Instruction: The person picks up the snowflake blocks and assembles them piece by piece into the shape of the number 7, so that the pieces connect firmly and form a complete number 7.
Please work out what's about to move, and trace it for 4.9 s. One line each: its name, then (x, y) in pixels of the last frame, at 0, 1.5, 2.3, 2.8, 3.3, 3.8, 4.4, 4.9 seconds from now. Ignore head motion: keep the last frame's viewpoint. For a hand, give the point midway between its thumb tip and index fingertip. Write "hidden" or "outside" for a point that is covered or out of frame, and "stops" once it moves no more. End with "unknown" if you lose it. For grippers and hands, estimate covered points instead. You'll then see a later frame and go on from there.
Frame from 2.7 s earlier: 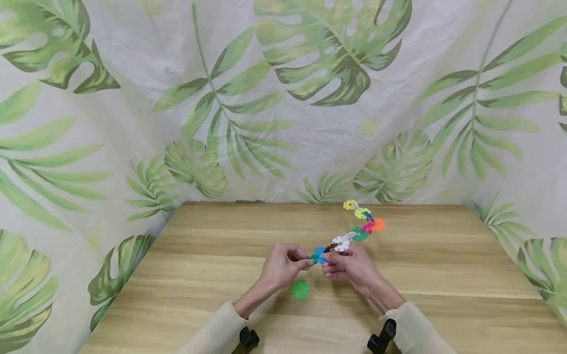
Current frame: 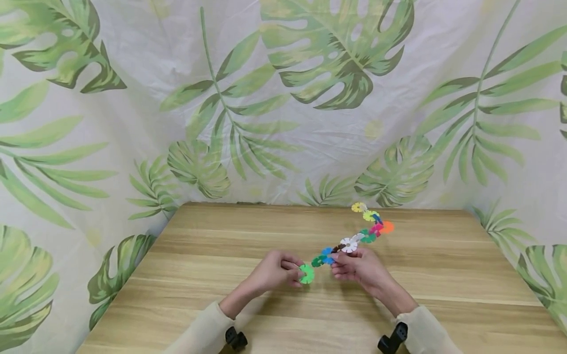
multicolored snowflake block chain: (368, 236) (365, 236) (364, 236) (363, 236) (365, 237) (364, 239) (346, 237) (330, 244)
dark green snowflake block: (318, 262) (317, 267) (317, 269) (315, 267) (317, 268) (315, 269) (324, 281) (327, 301)
light green snowflake block: (306, 274) (308, 274) (309, 277) (307, 275) (309, 275) (307, 275) (319, 292) (326, 314)
left hand: (293, 269) (297, 269) (297, 270) (296, 268) (298, 268) (297, 268) (305, 280) (279, 230)
right hand: (321, 256) (320, 262) (320, 265) (318, 263) (320, 264) (318, 265) (322, 265) (320, 277)

